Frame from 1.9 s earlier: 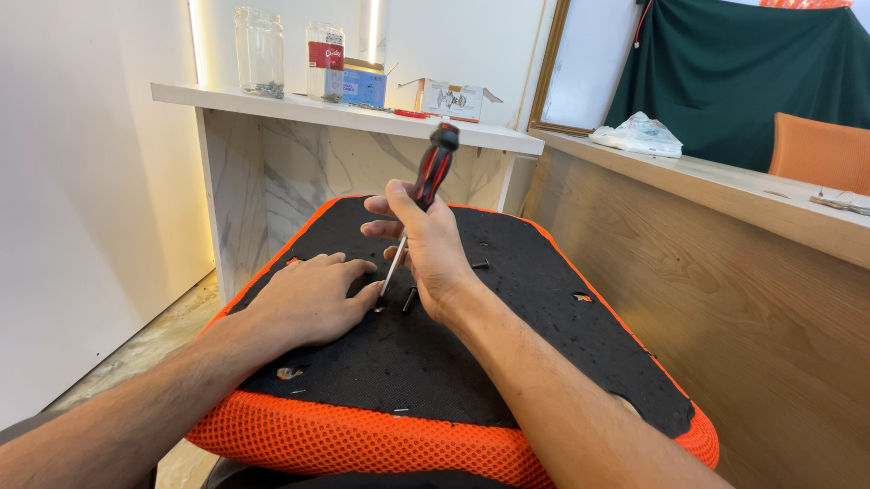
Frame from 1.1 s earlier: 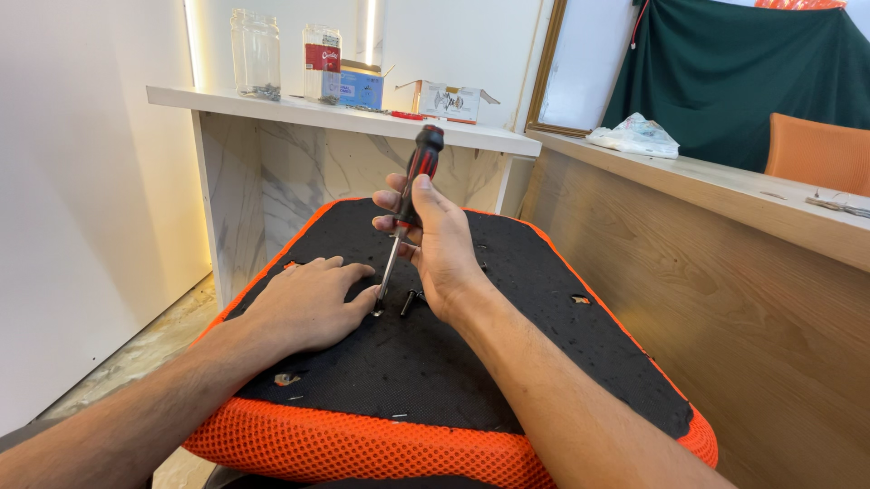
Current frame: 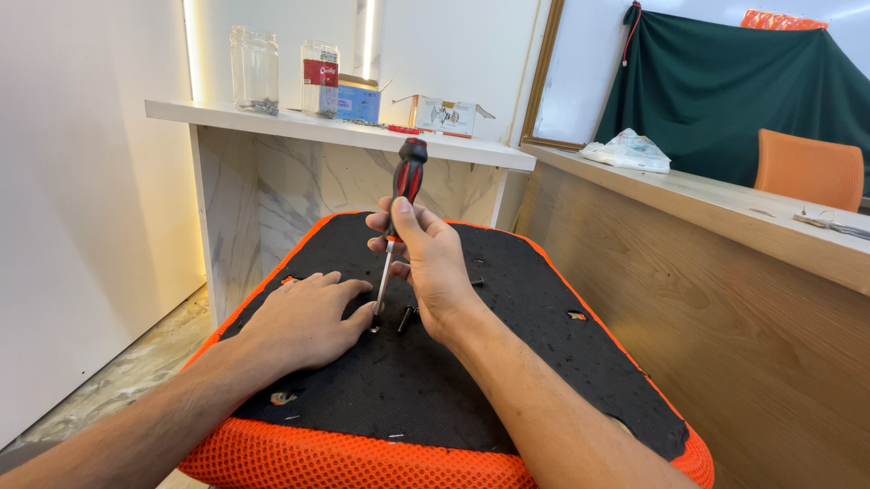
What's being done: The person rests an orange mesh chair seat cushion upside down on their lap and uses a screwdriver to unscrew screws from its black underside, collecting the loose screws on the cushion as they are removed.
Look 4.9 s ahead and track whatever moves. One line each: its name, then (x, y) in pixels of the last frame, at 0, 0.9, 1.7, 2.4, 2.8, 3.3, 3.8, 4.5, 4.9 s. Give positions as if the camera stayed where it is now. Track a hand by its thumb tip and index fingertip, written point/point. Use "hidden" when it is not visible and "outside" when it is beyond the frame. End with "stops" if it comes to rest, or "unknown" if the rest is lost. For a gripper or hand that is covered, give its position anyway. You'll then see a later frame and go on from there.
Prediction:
red and black screwdriver: (400, 215) (418, 232) (419, 224) (412, 232) (423, 232) (423, 232) (422, 233) (409, 222) (415, 229)
right hand: (403, 200)/(383, 207) (438, 200)/(406, 211) (414, 199)/(405, 210) (441, 200)/(403, 208) (433, 200)/(404, 211) (439, 198)/(404, 209) (434, 199)/(407, 210) (427, 196)/(396, 203) (441, 197)/(399, 202)

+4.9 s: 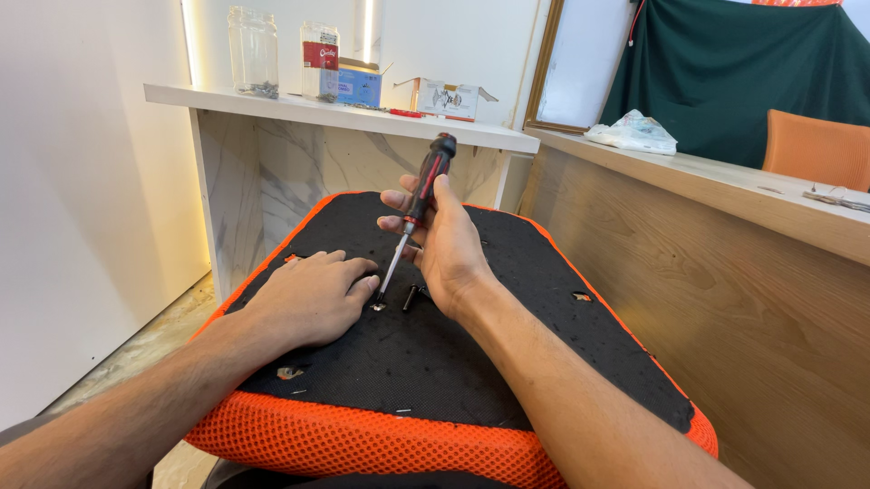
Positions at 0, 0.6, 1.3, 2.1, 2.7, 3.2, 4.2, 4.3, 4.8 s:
red and black screwdriver: (417, 208) (415, 203) (413, 197) (412, 210) (406, 199) (407, 197) (406, 196) (428, 210) (397, 208)
left hand: (373, 282)/(369, 272) (373, 282)/(369, 273) (373, 282)/(370, 272) (376, 287)/(369, 274) (376, 286)/(369, 275) (377, 288)/(370, 273) (374, 287)/(368, 270) (374, 288)/(366, 271) (349, 288)/(356, 272)
right hand: (444, 174)/(401, 181) (437, 174)/(400, 181) (420, 172)/(400, 186) (440, 175)/(401, 182) (418, 175)/(391, 185) (410, 177)/(393, 184) (411, 172)/(393, 185) (418, 175)/(400, 188) (402, 176)/(387, 188)

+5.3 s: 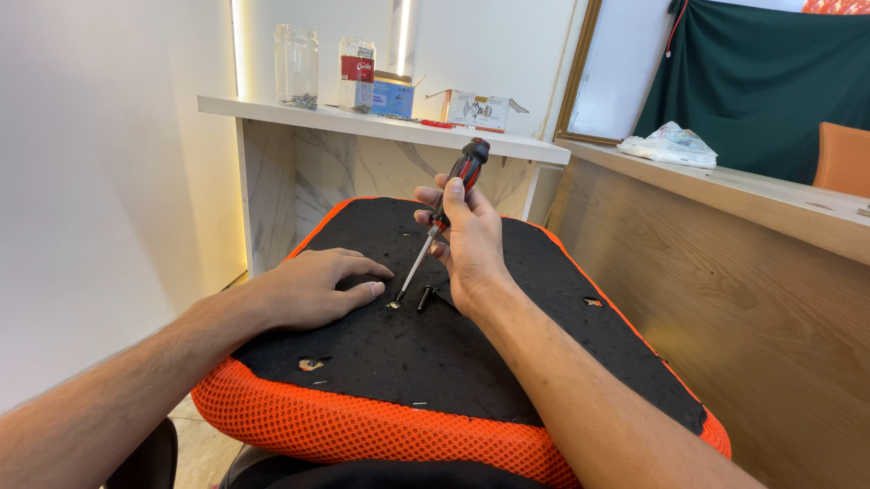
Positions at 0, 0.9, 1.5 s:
red and black screwdriver: (443, 213) (424, 202) (423, 202)
left hand: (378, 291)/(386, 276) (413, 272)/(408, 277) (403, 306)/(406, 292)
right hand: (458, 179)/(437, 180) (447, 175)/(405, 175) (437, 173)/(410, 180)

